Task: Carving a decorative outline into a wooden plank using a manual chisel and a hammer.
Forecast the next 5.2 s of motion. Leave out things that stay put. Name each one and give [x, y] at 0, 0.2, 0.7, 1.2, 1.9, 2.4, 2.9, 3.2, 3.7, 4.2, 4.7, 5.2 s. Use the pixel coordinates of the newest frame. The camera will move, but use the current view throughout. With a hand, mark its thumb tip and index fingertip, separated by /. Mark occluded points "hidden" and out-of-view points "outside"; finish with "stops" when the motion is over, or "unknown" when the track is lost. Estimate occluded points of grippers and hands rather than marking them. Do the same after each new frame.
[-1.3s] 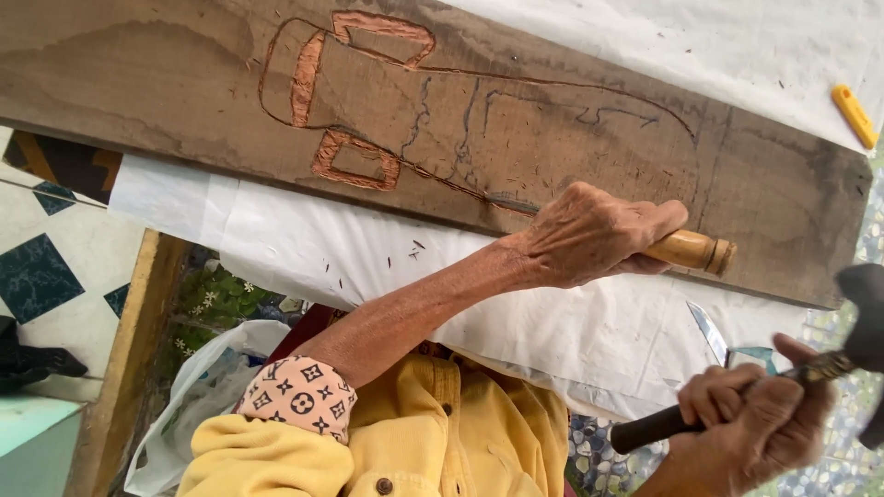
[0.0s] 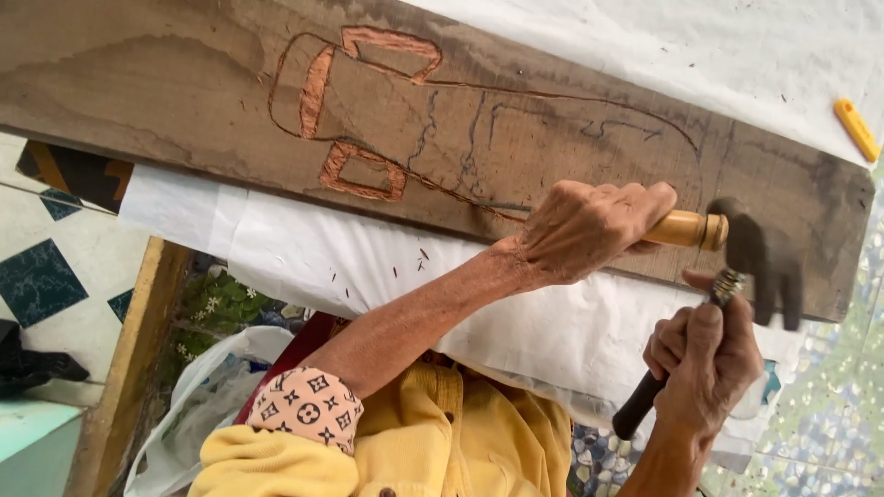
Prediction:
wooden-handled chisel: [608, 222] [627, 251] [630, 244] [617, 233] [603, 217] [616, 231] [615, 238] [611, 243] [616, 247] [614, 241] [611, 237] [609, 248]
black claw hammer: [707, 313] [727, 331] [718, 323] [736, 314] [717, 303] [689, 354] [650, 358] [639, 352] [638, 356] [740, 368] [732, 354] [816, 437]
left hand: [668, 213]/[642, 214] [690, 262]/[662, 256] [690, 251]/[666, 240] [677, 247]/[656, 229] [659, 214]/[641, 212] [686, 242]/[674, 229] [685, 261]/[678, 239] [660, 234]/[675, 248] [683, 257]/[682, 256] [670, 240]/[658, 248] [655, 229]/[649, 242] [670, 293]/[646, 254]
right hand: [711, 303]/[684, 281] [726, 331]/[703, 321] [715, 321]/[692, 303] [731, 308]/[705, 317] [711, 294]/[690, 274] [701, 331]/[675, 313] [657, 323]/[641, 306] [642, 322]/[635, 303] [640, 319]/[633, 301] [733, 359]/[736, 319] [724, 339]/[711, 321] [828, 428]/[801, 390]

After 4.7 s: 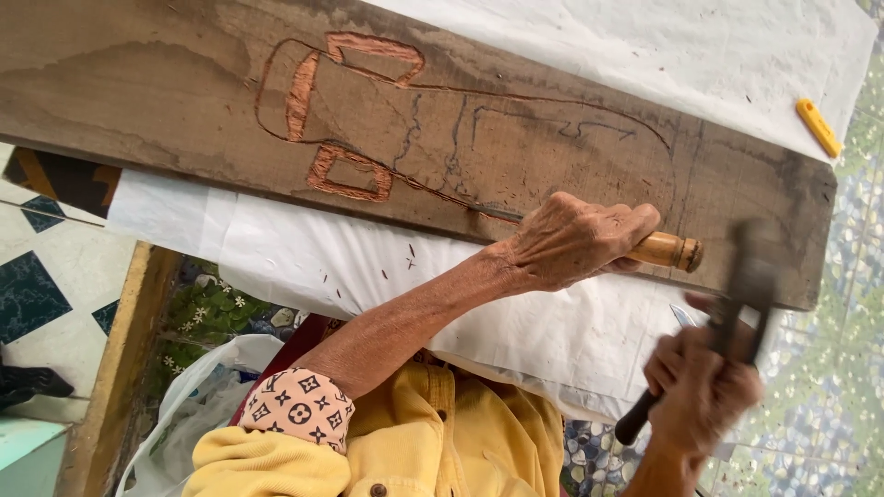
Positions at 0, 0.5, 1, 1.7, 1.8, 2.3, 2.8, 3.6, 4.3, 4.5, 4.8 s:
wooden-handled chisel: [591, 232] [589, 242] [578, 240] [566, 231] [559, 225] [547, 220] [579, 248] [590, 248] [570, 238] stops
black claw hammer: [707, 338] [783, 409] [693, 378] [727, 381] [646, 343] [720, 368] [706, 387] [692, 366] [673, 365] [704, 376] [737, 375]
left hand: [631, 222]/[626, 235] [648, 282]/[623, 247] [634, 268]/[613, 243] [625, 256]/[600, 235] [616, 240]/[592, 231] [613, 235]/[581, 226] [637, 272]/[610, 261] [640, 275]/[624, 255] [630, 276]/[610, 244] [638, 264]/[607, 238] [633, 257]/[601, 240]
right hand: [699, 324]/[687, 308] [792, 399]/[769, 367] [636, 401]/[629, 390] [711, 395]/[719, 330] [647, 329]/[634, 303] [711, 357]/[688, 327] [716, 378]/[684, 354] [684, 352]/[668, 329] [670, 352]/[648, 331] [695, 377]/[677, 341] [724, 364]/[715, 336]

